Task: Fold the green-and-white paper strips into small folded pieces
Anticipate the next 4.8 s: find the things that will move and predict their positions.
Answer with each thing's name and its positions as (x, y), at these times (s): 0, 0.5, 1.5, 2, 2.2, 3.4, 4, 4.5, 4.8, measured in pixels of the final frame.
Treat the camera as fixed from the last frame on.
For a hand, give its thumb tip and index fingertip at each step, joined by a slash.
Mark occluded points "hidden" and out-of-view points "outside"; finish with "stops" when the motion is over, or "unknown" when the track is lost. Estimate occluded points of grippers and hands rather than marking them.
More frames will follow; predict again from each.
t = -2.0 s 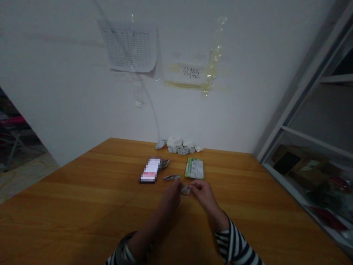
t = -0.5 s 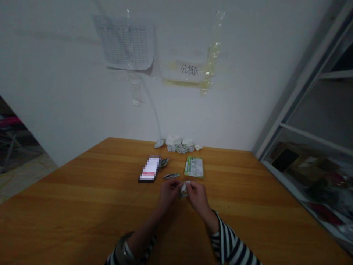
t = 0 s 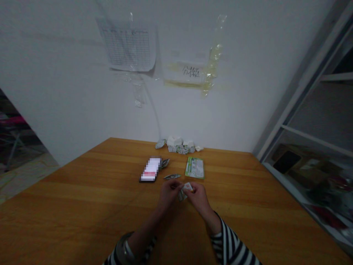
folded green-and-white paper: (185, 190) (186, 191) (186, 182) (186, 181) (185, 182) (184, 187) (183, 184) (184, 185) (189, 183)
right hand: (184, 189)/(184, 191) (181, 197)/(183, 194) (189, 183)/(189, 187) (189, 182)/(188, 187) (188, 182)/(189, 186) (185, 186)/(182, 182) (183, 191)/(182, 177) (189, 189)/(184, 183) (191, 182)/(189, 182)

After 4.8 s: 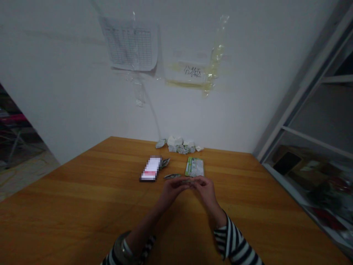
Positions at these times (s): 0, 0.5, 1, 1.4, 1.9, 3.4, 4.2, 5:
folded green-and-white paper: (189, 183) (186, 180) (185, 180) (186, 181) (188, 187) (188, 194) (186, 192) (188, 186)
left hand: (189, 187)/(189, 180) (185, 181)/(183, 183) (184, 179)/(182, 178) (183, 181)/(183, 183) (185, 184)/(187, 182) (188, 186)/(186, 192) (187, 188)/(183, 197) (189, 184)/(191, 187)
right hand: (191, 182)/(189, 182) (189, 180)/(189, 182) (187, 183)/(186, 180) (186, 184)/(188, 185) (190, 185)/(188, 183) (187, 188)/(188, 190) (187, 187)/(188, 191) (189, 181)/(185, 181)

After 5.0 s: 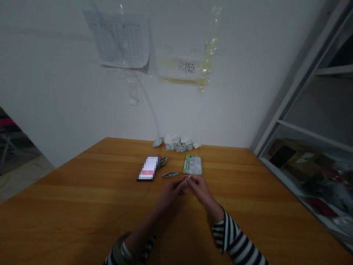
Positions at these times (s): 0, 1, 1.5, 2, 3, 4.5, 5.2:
left hand: (187, 182)/(188, 185) (188, 189)/(191, 193) (181, 180)/(183, 176) (184, 183)/(185, 181) (180, 177)/(179, 175) unknown
right hand: (186, 179)/(183, 179) (185, 181)/(182, 179) (187, 182)/(183, 173) (187, 184)/(184, 177) (189, 178)/(187, 172) (188, 183)/(186, 185) (191, 182)/(190, 184)

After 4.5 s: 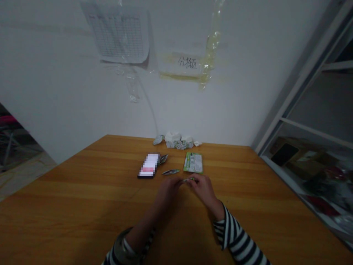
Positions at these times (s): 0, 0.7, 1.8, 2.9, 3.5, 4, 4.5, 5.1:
right hand: (188, 180)/(187, 182) (191, 179)/(191, 182) (184, 183)/(183, 174) (183, 181)/(186, 177) (192, 179)/(189, 179) (188, 177)/(189, 174) (187, 180)/(190, 178) (187, 179)/(188, 174)

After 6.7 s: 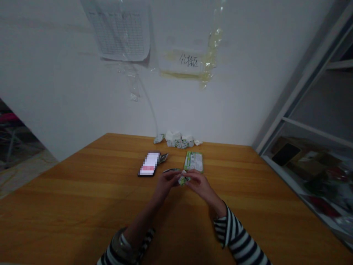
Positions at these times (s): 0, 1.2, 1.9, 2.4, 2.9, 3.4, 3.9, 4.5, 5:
right hand: (186, 182)/(183, 174) (192, 178)/(190, 178) (188, 175)/(187, 175) (186, 177)/(186, 173) (185, 178)/(187, 172) (188, 176)/(186, 171) (188, 178)/(185, 172) (185, 184)/(184, 171) (188, 176)/(188, 179)

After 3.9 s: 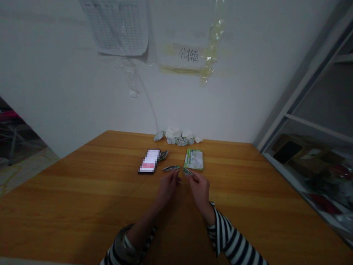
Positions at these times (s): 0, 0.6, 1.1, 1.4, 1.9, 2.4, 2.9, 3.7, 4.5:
folded green-and-white paper: (187, 172) (182, 178) (185, 177) (184, 175) (184, 174) (184, 180) (187, 181) (181, 178) (180, 178)
left hand: (181, 172)/(183, 173) (180, 173)/(181, 171) (183, 175)/(181, 177) (182, 173)/(181, 177) (182, 173)/(175, 172) (185, 179)/(189, 178) (188, 180)/(190, 176) (181, 174)/(181, 169) (184, 180)/(183, 185)
right hand: (188, 175)/(185, 170) (185, 182)/(184, 168) (188, 174)/(188, 176) (187, 175)/(187, 176) (187, 174)/(190, 172) (185, 175)/(184, 173) (186, 175)/(185, 167) (184, 179)/(183, 179) (183, 177)/(182, 178)

